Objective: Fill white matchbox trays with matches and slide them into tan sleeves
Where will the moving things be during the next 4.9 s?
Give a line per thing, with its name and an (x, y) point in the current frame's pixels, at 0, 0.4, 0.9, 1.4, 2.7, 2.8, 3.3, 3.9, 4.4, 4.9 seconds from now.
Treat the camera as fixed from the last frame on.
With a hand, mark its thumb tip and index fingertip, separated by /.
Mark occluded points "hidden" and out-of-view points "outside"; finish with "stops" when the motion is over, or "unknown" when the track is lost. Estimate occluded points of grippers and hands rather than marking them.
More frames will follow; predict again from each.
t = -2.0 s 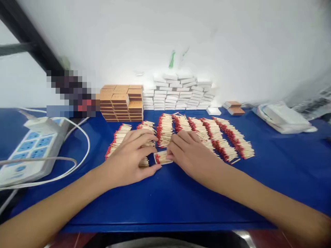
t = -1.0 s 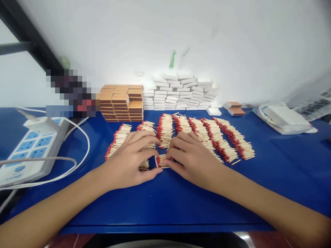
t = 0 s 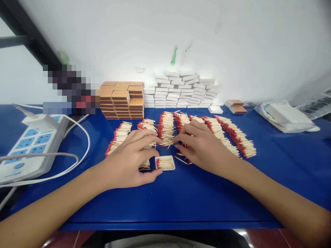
right hand: (178, 144)/(175, 145) (170, 146)/(173, 148) (171, 148)/(173, 149) (178, 142)/(179, 147) (167, 154)/(171, 157) (169, 153)/(170, 152) (166, 154)/(171, 155) (170, 152)/(171, 154) (167, 154)/(169, 157) (167, 155)/(170, 158)

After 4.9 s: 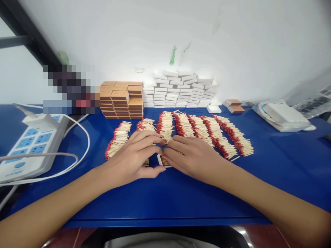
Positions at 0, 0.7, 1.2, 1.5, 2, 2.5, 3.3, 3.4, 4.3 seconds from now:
left hand: (164, 167)/(162, 157) (165, 168)/(164, 156) (160, 165)/(158, 157) (157, 161)/(157, 154) (158, 162)/(156, 154) (158, 162)/(157, 154) (162, 167)/(162, 159) (162, 168)/(161, 159) (160, 169)/(160, 161)
right hand: (166, 154)/(169, 157) (166, 157)/(171, 158) (179, 146)/(174, 146) (176, 148)/(176, 150) (177, 158)/(183, 161) (178, 158)/(182, 162) (167, 158)/(171, 159) (168, 159)/(171, 159) (173, 142)/(174, 145)

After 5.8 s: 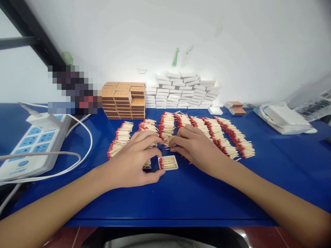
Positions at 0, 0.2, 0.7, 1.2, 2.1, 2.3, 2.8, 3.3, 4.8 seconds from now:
right hand: (172, 147)/(172, 148) (170, 148)/(170, 148) (170, 149)/(174, 150) (171, 148)/(170, 148) (168, 156)/(172, 158) (173, 156)/(176, 157) (173, 155)/(177, 158) (170, 157)/(172, 161) (171, 147)/(170, 149)

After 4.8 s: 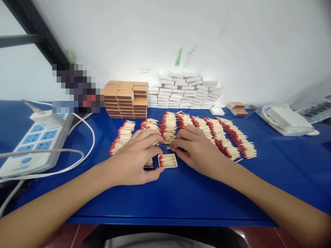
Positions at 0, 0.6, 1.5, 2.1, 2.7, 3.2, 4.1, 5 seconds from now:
right hand: (173, 147)/(171, 149) (173, 145)/(176, 146) (171, 154)/(173, 157) (176, 144)/(172, 144) (172, 146)/(172, 148) (172, 147)/(174, 149) (171, 151)/(170, 154) (174, 146)/(175, 148)

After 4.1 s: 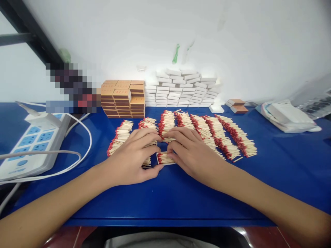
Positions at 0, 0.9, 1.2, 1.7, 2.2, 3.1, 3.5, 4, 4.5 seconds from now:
right hand: (169, 152)/(169, 154) (172, 146)/(174, 148) (178, 141)/(176, 144) (181, 141)/(176, 144) (179, 141)/(178, 146) (169, 151)/(167, 149) (175, 149)/(177, 151) (171, 153)/(170, 154) (166, 156)/(167, 158)

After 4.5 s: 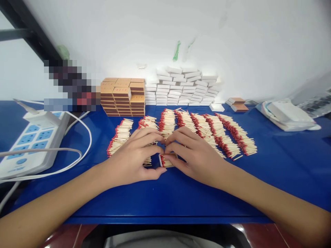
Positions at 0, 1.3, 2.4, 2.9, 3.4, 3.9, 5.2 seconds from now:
left hand: (165, 166)/(165, 157) (166, 169)/(165, 161) (164, 170)/(164, 160) (163, 170)/(161, 163) (163, 167)/(161, 162) (162, 166)/(161, 160) (163, 162)/(159, 155)
right hand: (167, 154)/(167, 156) (167, 158)/(171, 159) (177, 149)/(174, 151) (174, 143)/(175, 145) (174, 141)/(174, 143) (174, 141)/(171, 141) (171, 150)/(173, 153)

